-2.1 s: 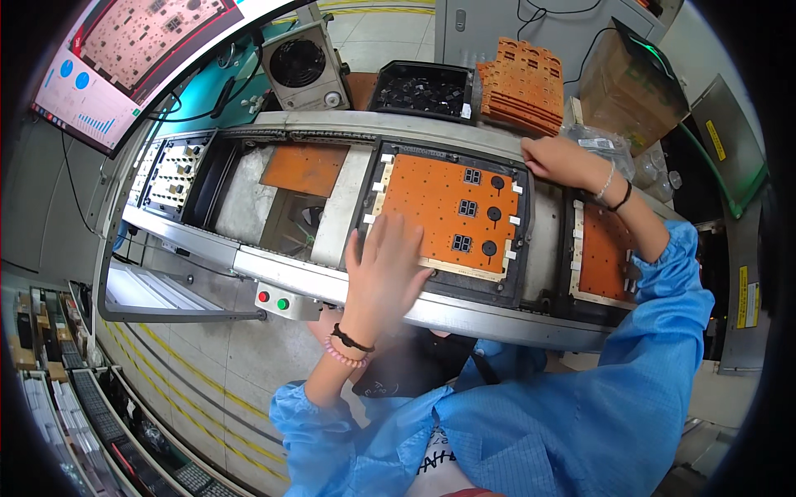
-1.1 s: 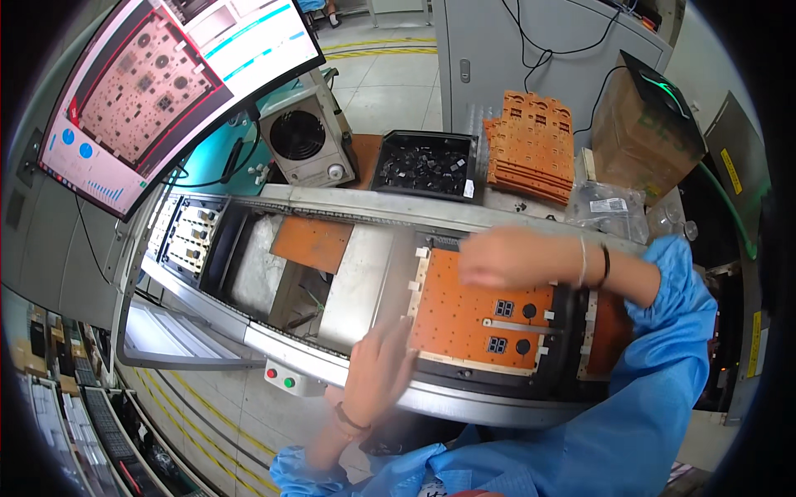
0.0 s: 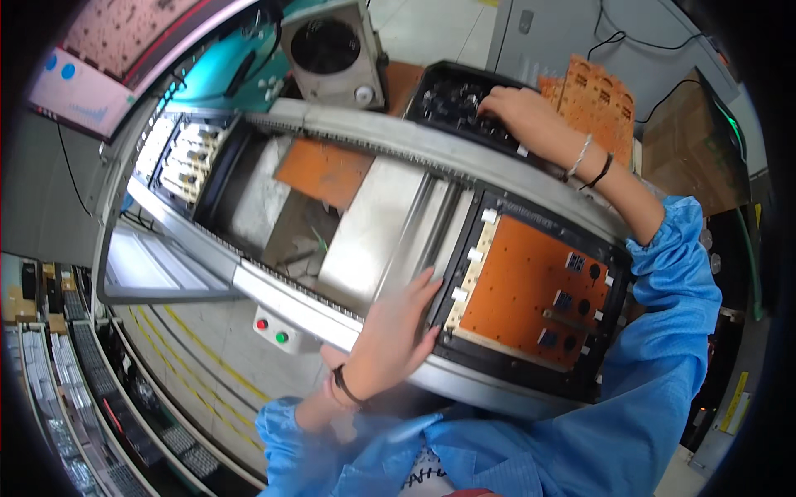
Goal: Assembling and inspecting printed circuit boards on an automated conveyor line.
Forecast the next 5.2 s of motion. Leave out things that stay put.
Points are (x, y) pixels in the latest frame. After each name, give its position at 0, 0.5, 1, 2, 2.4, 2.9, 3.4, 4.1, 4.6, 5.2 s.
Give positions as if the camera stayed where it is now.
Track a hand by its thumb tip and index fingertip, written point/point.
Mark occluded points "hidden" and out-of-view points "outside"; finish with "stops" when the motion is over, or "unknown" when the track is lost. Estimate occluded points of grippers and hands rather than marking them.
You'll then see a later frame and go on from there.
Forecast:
black carrier with orange-covered circuit board: (535, 296) (546, 309) stops
left hand: (430, 330)/(436, 281) (450, 334)/(464, 295) (451, 335)/(460, 301) (449, 327)/(450, 314) (455, 321)/(446, 317) (451, 324)/(446, 322) (455, 323)/(450, 316) (449, 322)/(442, 323) (449, 321)/(443, 323) (453, 313)/(451, 307)
right hand: (495, 114)/(487, 110) (507, 125)/(488, 106) (520, 107)/(487, 89) (416, 192)/(399, 187) (431, 153)/(412, 129) (417, 200)/(376, 181) (405, 205)/(403, 199) (404, 206)/(397, 201) (482, 100)/(474, 86) (482, 102)/(482, 92)

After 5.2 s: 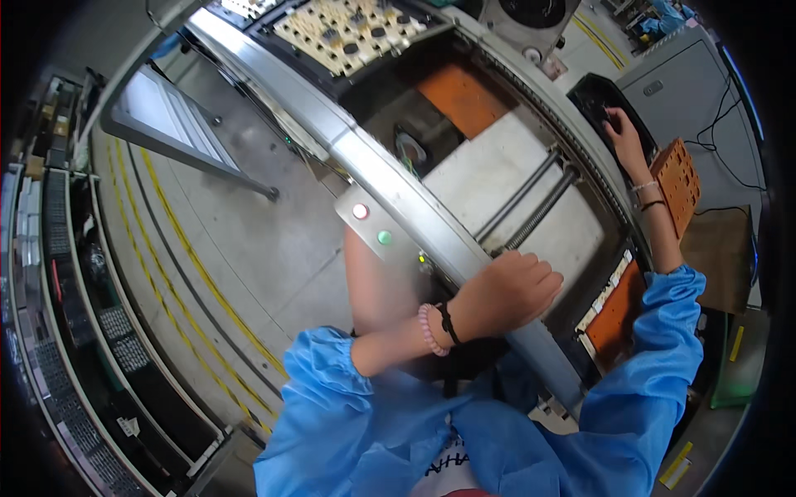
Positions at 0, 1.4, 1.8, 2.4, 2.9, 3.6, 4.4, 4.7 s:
left hand: (547, 291)/(551, 284) (457, 215)/(456, 183) (528, 319)/(542, 304) unknown
right hand: (603, 118)/(605, 110) (585, 108)/(584, 103) (590, 114)/(585, 109) (603, 110)/(596, 102) (602, 106)/(595, 102) (598, 104)/(593, 99) (592, 101)/(586, 97) (590, 100)/(584, 95)

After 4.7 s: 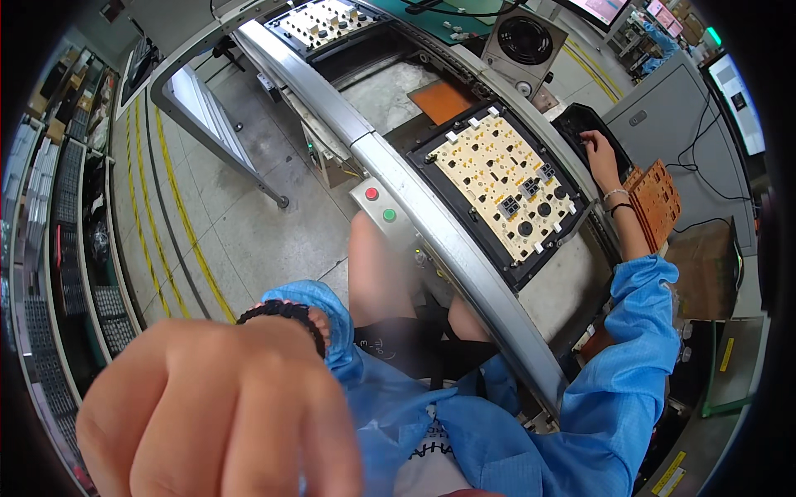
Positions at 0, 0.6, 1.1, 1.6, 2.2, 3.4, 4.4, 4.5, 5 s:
left hand: (115, 479)/outside (501, 353)/(509, 360) (509, 246)/(516, 240) (500, 236)/(512, 221) (497, 228)/(499, 212) (486, 235)/(496, 229) (485, 231)/(497, 227) (485, 231)/(496, 226) (518, 260)/(524, 250)
right hand: (589, 139)/(584, 134) (570, 140)/(574, 134) (586, 134)/(587, 132) (568, 142)/(564, 143) (515, 221)/(502, 220) (560, 210)/(562, 204) (562, 221)/(568, 217) (561, 222)/(566, 217) (594, 189)/(585, 180)

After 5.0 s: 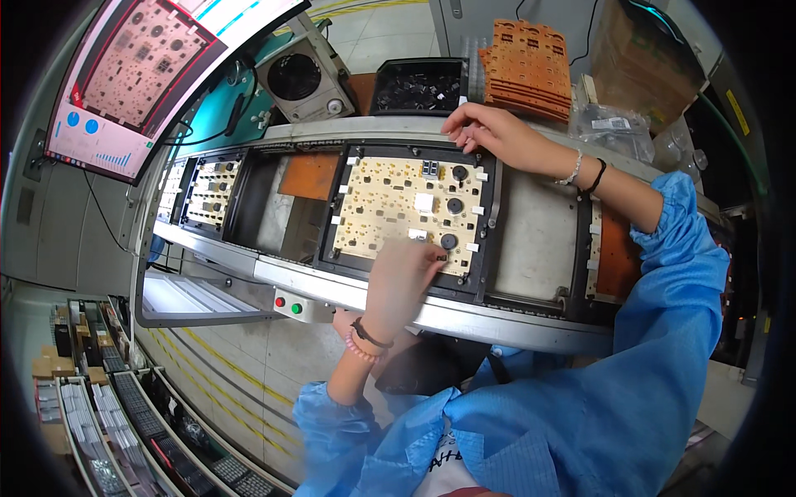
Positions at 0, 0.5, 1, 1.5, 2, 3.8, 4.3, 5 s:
left hand: (440, 266)/(438, 253) (447, 266)/(445, 251) (442, 268)/(440, 250) (436, 267)/(436, 252) (434, 264)/(433, 252) (381, 233)/(385, 212) (387, 193)/(368, 160) (370, 250)/(357, 208)
right hand: (462, 130)/(448, 131) (454, 179)/(452, 178) (475, 214)/(467, 211) (471, 213)/(467, 207) (470, 220)/(466, 208) (515, 188)/(495, 173) (530, 193)/(498, 175) (527, 252)/(497, 229)

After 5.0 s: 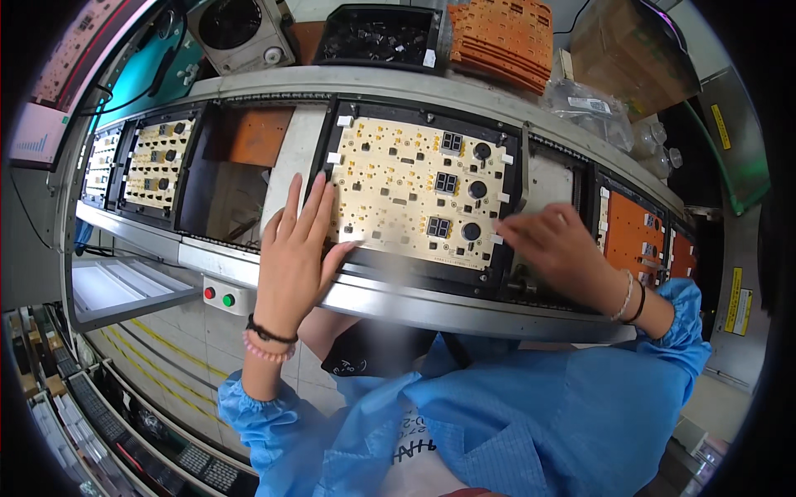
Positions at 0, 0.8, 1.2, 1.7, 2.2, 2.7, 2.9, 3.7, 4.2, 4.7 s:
orange perforated cover plate: hidden (492, 16) (492, 16) (492, 16) (492, 16) (492, 16) (492, 16) (486, 17) (482, 61) (423, 187)
left hand: (344, 235)/(329, 181) (442, 265)/(448, 220) (410, 253)/(411, 202) (428, 213)/(438, 174) (423, 179)/(421, 164) (438, 158)/(444, 144) (446, 157)/(452, 142) (428, 225)/(452, 199) (406, 254)/(428, 209) (363, 239)/(383, 202)
right hand: (532, 245)/(503, 218) (505, 186)/(457, 154) (520, 92)/(484, 63) (533, 35)/(497, 4) (515, 23)/(494, 6) (501, 17)/outside (499, 15)/outside (506, 15)/outside (513, 38)/(503, 14) (417, 132)/(420, 120)

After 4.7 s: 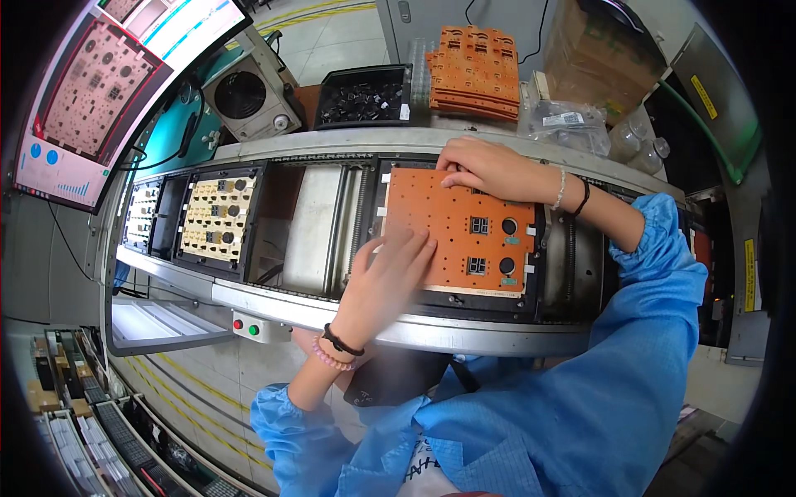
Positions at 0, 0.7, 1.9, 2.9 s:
left hand: (411, 278)/(426, 245) (417, 281)/(434, 247) (415, 338)/(398, 275) (417, 293)/(410, 254)
right hand: (447, 183)/(448, 172) (488, 192)/(459, 175) (538, 239)/(536, 183) (559, 186)/(556, 164)

